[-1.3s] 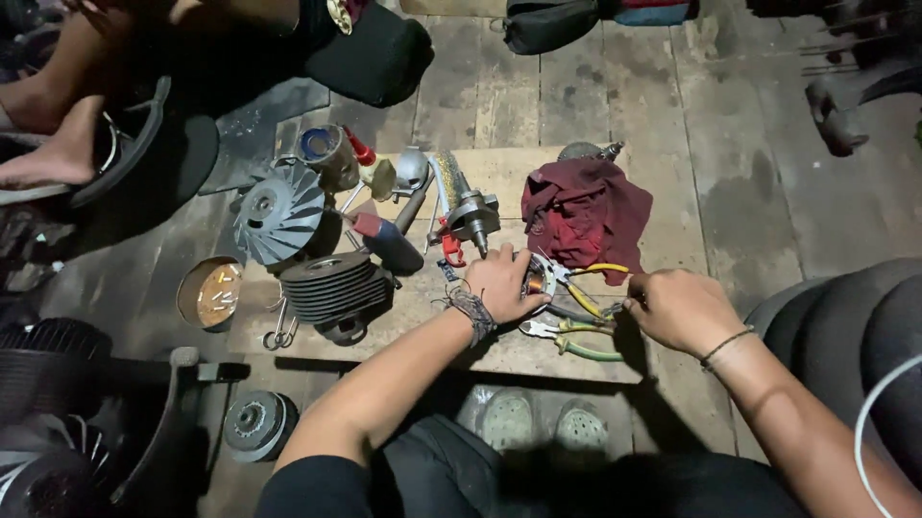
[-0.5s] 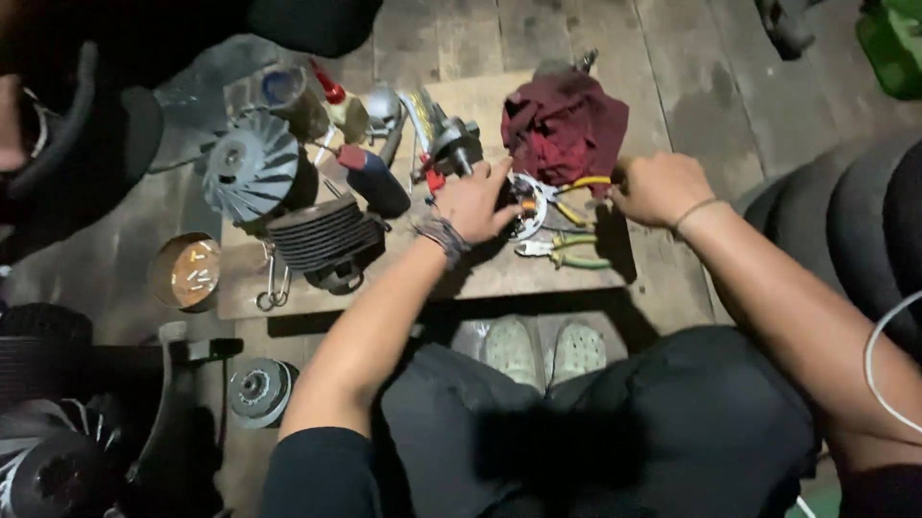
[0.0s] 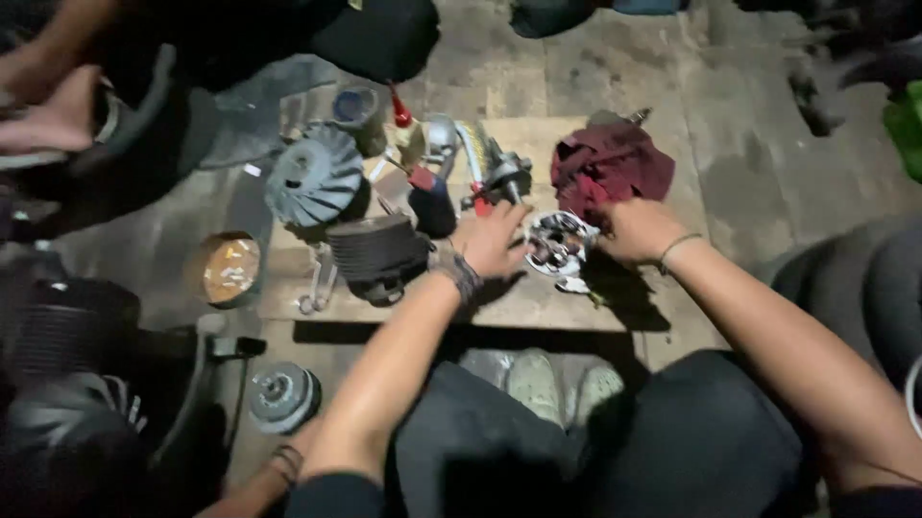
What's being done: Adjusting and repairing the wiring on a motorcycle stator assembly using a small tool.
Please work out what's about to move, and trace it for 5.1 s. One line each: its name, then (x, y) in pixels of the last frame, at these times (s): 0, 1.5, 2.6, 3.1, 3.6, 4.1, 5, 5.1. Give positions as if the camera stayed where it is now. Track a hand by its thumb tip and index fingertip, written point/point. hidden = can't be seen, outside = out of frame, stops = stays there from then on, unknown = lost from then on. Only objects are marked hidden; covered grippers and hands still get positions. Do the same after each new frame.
round metal stator plate with coils and wires: (555, 243) (559, 241) (526, 250) stops
small thin metal tool: hidden (598, 223) (570, 206) (562, 216) (571, 216) (567, 208) (562, 225) (563, 225)
left hand: (530, 253)/(532, 207) (538, 277)/(536, 224) (533, 276)/(511, 227) (535, 265)/(493, 232) (533, 273)/(499, 236) (535, 277)/(503, 237) (532, 267)/(500, 237) (533, 266)/(500, 234)
right hand: (595, 241)/(604, 226) (600, 224)/(605, 212) (580, 210)/(582, 194) (567, 218)/(570, 205) (578, 220)/(583, 209) (581, 211)/(583, 197) (575, 224)/(577, 204) (575, 224)/(578, 206)

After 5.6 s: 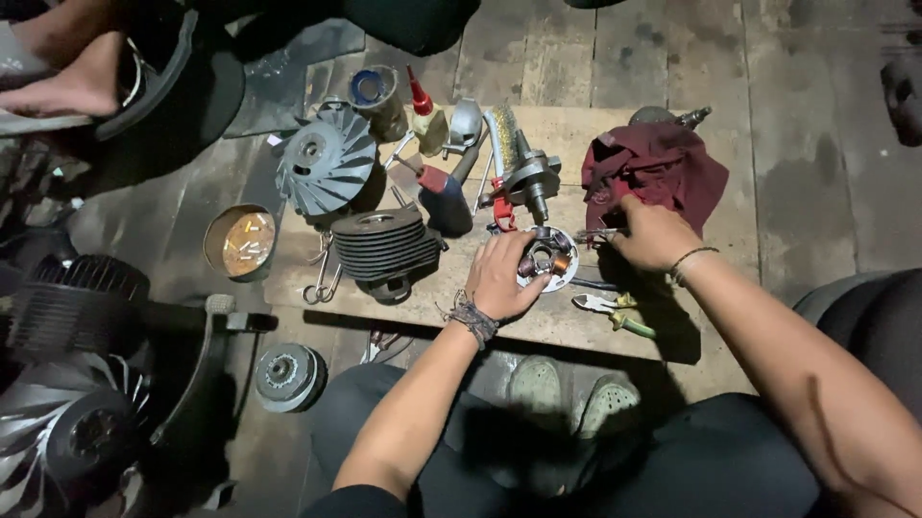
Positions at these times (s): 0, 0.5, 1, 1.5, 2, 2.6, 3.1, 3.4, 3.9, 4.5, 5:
small thin metal tool: (601, 233) (599, 235) (598, 245) (620, 244) (623, 238) (622, 241) (623, 242) (623, 240) (626, 244) (618, 237) (606, 200)
left hand: (549, 279)/(535, 235) (546, 275)/(534, 236) (545, 279)/(536, 239) (534, 282)/(526, 250) (532, 288)/(527, 257) (535, 286)/(524, 261) (534, 287)/(528, 256) (536, 290)/(529, 258) (570, 283)/(537, 230) (569, 279)/(531, 231) (527, 247)/(517, 216)
right hand: (612, 239)/(622, 215) (606, 241)/(615, 214) (605, 252)/(614, 218) (629, 250)/(640, 221) (633, 246)/(645, 215) (633, 247)/(645, 214) (635, 247)/(647, 216) (633, 247)/(645, 218) (625, 261)/(634, 237) (623, 241)/(631, 214) (630, 194)/(618, 193)

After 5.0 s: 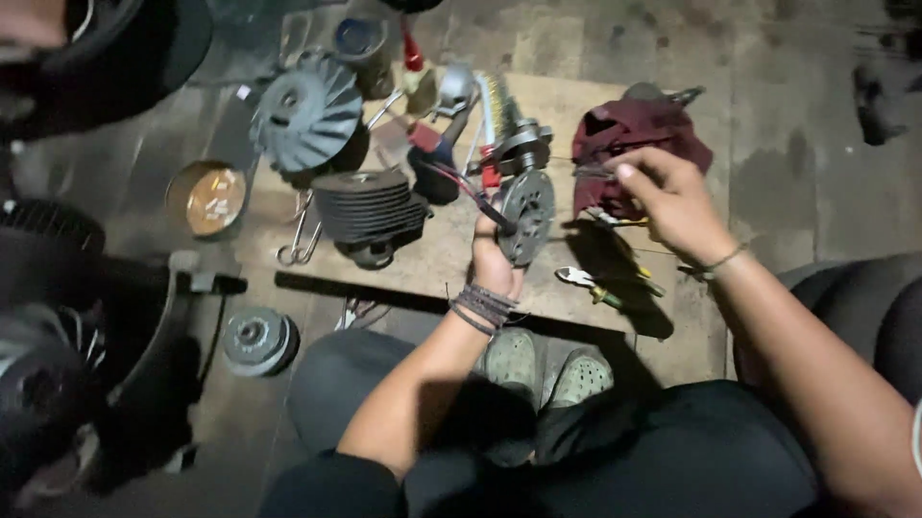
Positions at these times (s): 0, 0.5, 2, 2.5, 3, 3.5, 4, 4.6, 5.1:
round metal stator plate with coils and wires: (524, 217) (519, 225) (525, 243) (525, 248) (530, 256) (535, 263) (536, 264) (537, 264) (545, 274)
small thin metal tool: (596, 173) (550, 202) (561, 217) (554, 217) (560, 209) (578, 201) (598, 196) (596, 190) (589, 205)
left hand: (514, 217)/(504, 185) (495, 215)/(493, 193) (497, 205)/(512, 211) (497, 209)/(512, 215) (496, 214)/(522, 220) (496, 214)/(529, 220) (495, 208)/(538, 218) (500, 214)/(541, 219) (505, 223)/(546, 229)
right hand: (620, 168)/(608, 167) (573, 192)/(573, 184) (565, 221)/(580, 209) (553, 218)/(571, 207) (558, 214)/(573, 201) (580, 209)/(596, 197) (600, 189)/(626, 169) (589, 200)/(608, 180) (596, 210)/(614, 192)

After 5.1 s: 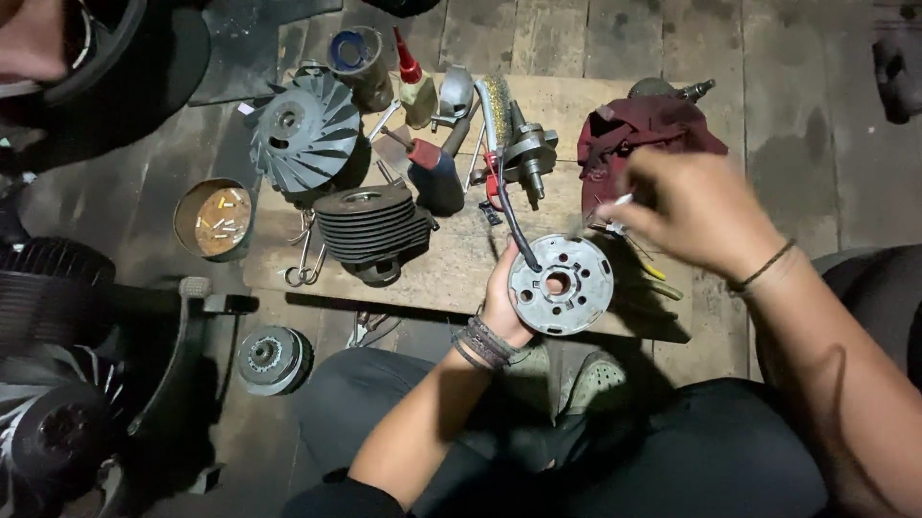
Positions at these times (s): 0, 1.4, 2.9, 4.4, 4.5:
round metal stator plate with coils and wires: (559, 285) (558, 289) (527, 265) stops
small thin metal tool: (602, 214) (570, 259) (567, 260) (576, 259) (587, 244)
left hand: (515, 234)/(558, 239) (525, 241)/(557, 249) (476, 222)/(513, 222) stops
right hand: (610, 220)/(628, 200) (580, 269)/(589, 235) (566, 267)/(579, 243) (566, 273)/(577, 247) (595, 246)/(617, 219)

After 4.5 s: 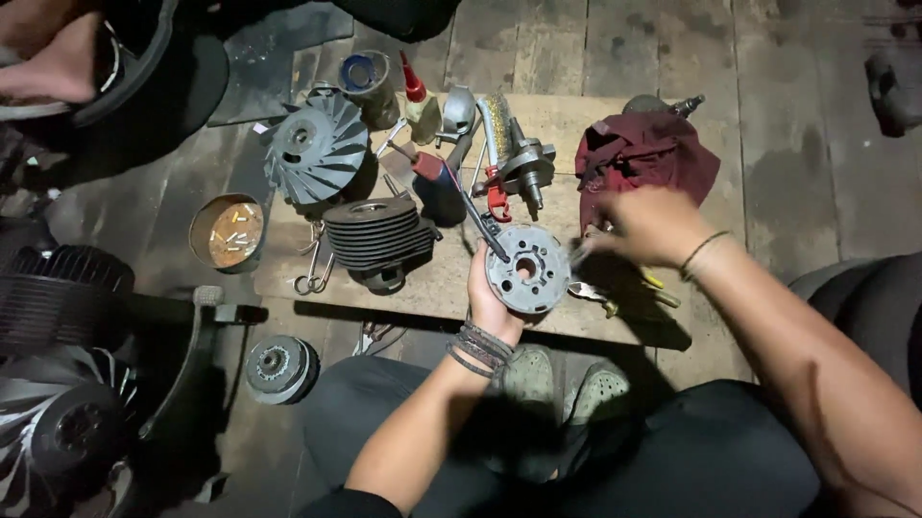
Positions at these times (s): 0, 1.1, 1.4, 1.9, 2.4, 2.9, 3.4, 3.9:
small thin metal tool: (585, 249) (603, 221) (586, 234) (608, 214) (608, 205) (610, 197) (608, 203) (615, 193)
left hand: (480, 230)/(516, 227) (477, 238)/(514, 223) (482, 241)/(518, 229) (490, 232)/(522, 232) (495, 235)/(524, 236) (485, 239)/(518, 232) (480, 246)/(516, 230) (488, 248)/(526, 234)
right hand: (593, 251)/(614, 225) (604, 220)/(631, 213) (584, 237)/(607, 204) (615, 210)/(641, 189) (616, 202)/(642, 185) (609, 196)/(645, 188) (599, 204)/(631, 196) (614, 187)/(662, 177)

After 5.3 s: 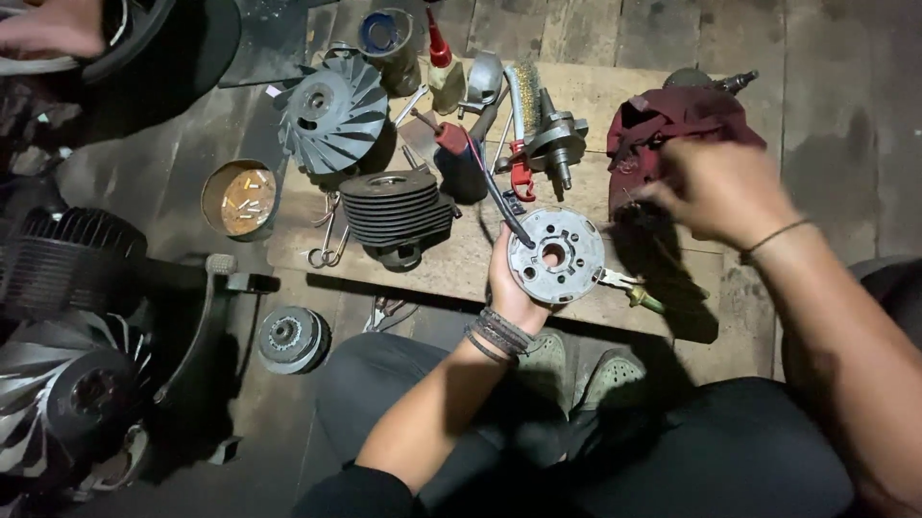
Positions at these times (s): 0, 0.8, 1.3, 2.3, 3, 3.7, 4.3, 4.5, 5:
small thin metal tool: (640, 197) (589, 259) (577, 253) (606, 229) (584, 277) (652, 194) (599, 274) (669, 185) (646, 197)
right hand: (640, 196)/(669, 185) (584, 269)/(600, 258) (590, 270)/(599, 241) (607, 240)/(624, 224) (577, 293)/(598, 268) (662, 199)/(694, 172) (603, 277)/(616, 254) (670, 178)/(709, 153) (642, 197)/(687, 175)

